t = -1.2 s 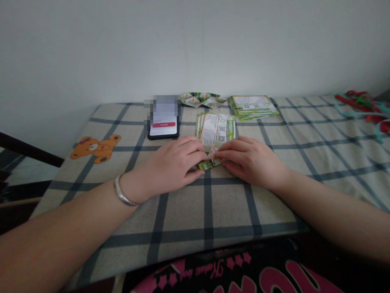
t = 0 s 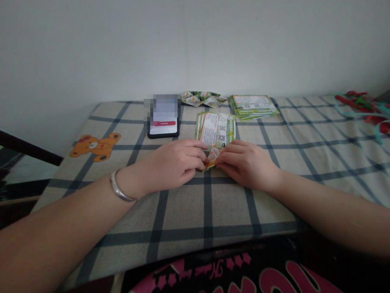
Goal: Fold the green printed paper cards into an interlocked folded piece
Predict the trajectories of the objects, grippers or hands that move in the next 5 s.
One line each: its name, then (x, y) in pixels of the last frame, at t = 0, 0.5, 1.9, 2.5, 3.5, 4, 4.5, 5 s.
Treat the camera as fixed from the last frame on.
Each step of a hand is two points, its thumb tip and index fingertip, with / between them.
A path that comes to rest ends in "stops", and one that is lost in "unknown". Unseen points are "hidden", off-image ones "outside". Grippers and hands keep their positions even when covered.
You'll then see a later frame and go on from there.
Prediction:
folded green printed paper card: (212, 159) (210, 157) (211, 157) (219, 154) (219, 154) (215, 157) (212, 159) (213, 161)
left hand: (198, 165)/(206, 172) (196, 166)/(209, 166) (199, 170)/(200, 173) (207, 173)/(218, 164) (200, 168)/(205, 169) (205, 168)/(211, 152) (206, 168)/(209, 152) (207, 165)/(212, 156)
right hand: (219, 165)/(217, 166) (218, 162)/(216, 162) (219, 158)/(217, 156) (225, 157)/(217, 153) (232, 155)/(224, 149) (228, 155)/(219, 154) (224, 162)/(218, 156) (221, 164)/(222, 163)

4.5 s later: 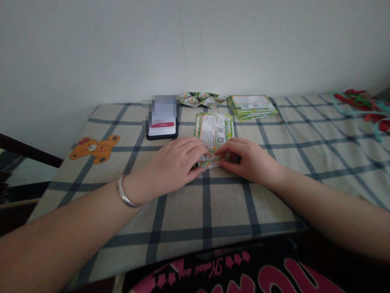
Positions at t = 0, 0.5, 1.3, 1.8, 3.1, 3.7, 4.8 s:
left hand: (204, 169)/(207, 153) (204, 166)/(210, 157) (206, 160)/(207, 161) (208, 162)/(203, 163) (209, 160)/(205, 165) (210, 164)/(208, 165) (210, 163)/(210, 166)
right hand: (222, 163)/(216, 157) (219, 164)/(220, 163) (218, 163)/(224, 163) (218, 164)/(220, 162) (220, 160)/(219, 158) (221, 161)/(220, 163) (223, 160)/(223, 164)

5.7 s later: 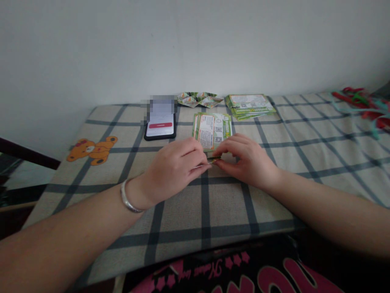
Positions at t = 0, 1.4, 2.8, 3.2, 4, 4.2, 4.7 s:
folded green printed paper card: (210, 161) (208, 150) (206, 148) (204, 143) (209, 150) stops
left hand: (208, 164)/(204, 165) (201, 160)/(208, 138) (208, 165)/(210, 152) (200, 160)/(211, 150) (199, 154)/(201, 149) (200, 151)/(201, 149) (204, 156)/(204, 151)
right hand: (216, 161)/(216, 158) (224, 148)/(228, 150) (214, 161)/(210, 153) (216, 161)/(214, 156) (224, 151)/(220, 151) (223, 151)/(220, 151) (220, 153)/(219, 151)

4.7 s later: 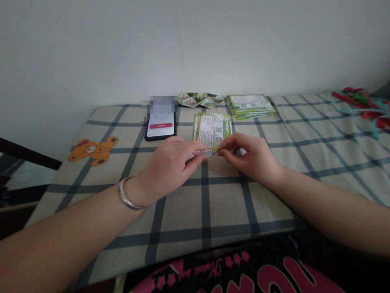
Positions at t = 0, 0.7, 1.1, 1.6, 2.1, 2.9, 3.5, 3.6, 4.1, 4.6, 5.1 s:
left hand: (204, 156)/(205, 152) (204, 159)/(204, 154) (205, 160)/(206, 159) (207, 160)/(205, 160) (208, 164)/(207, 165) (210, 162)/(209, 165) (209, 161)/(208, 163) (208, 160)/(207, 162) (208, 161)/(207, 163) (209, 162)/(205, 157) (211, 161)/(206, 160)
right hand: (220, 154)/(219, 151) (222, 154)/(217, 154) (219, 156)/(214, 155) (218, 156)/(216, 155) (219, 158)/(218, 161) (217, 160)/(218, 163) (218, 158)/(220, 160) (217, 159)/(221, 159) (215, 159)/(218, 156) (216, 159)/(216, 159) (216, 159)/(215, 160)

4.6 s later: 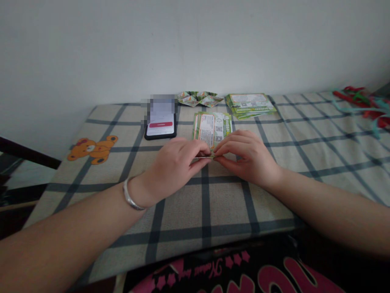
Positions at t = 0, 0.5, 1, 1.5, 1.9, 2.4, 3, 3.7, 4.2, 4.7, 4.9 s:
folded green printed paper card: (209, 155) (210, 155) (206, 149) (211, 143) (214, 139) (212, 140) (209, 138) (218, 137) (217, 139) (215, 142) (215, 143)
left hand: (210, 161)/(206, 156) (211, 160)/(206, 159) (204, 154)/(199, 152) (200, 149)/(196, 151) (199, 148)/(200, 145) (213, 146)/(210, 148) (210, 142)/(210, 137) (211, 139)/(213, 138) (212, 139)/(214, 141) (214, 142)/(215, 143) (213, 143)/(214, 145)
right hand: (216, 158)/(217, 158) (216, 158)/(216, 159) (220, 152)/(221, 153) (225, 143)/(227, 144) (227, 139)/(232, 140) (221, 144)/(220, 146) (221, 138)/(218, 141) (227, 127)/(224, 139) (220, 141)/(223, 143) (221, 144)/(222, 146) (219, 146)/(223, 148)

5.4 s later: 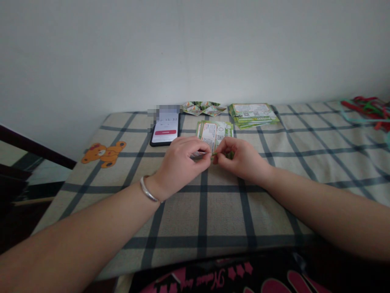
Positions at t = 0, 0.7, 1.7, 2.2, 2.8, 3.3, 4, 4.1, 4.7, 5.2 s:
folded green printed paper card: (211, 155) (212, 152) (213, 143) (208, 146) (208, 152) (211, 151) (210, 148) (209, 148) (207, 149) (210, 153)
left hand: (207, 153)/(209, 156) (205, 151)/(208, 154) (203, 152)/(202, 155) (208, 155)/(206, 153) (209, 152)/(211, 145) (206, 153)/(214, 146) (206, 150)/(206, 145) (208, 151)/(208, 146) (210, 154)/(210, 144) (207, 155)/(210, 156)
right hand: (217, 159)/(216, 158) (217, 154)/(215, 154) (224, 135)/(229, 136) (215, 155)/(213, 146) (211, 165)/(211, 152) (216, 156)/(217, 154) (216, 149)/(223, 150) (215, 150)/(223, 151) (215, 152)/(222, 150) (214, 157)/(219, 155)

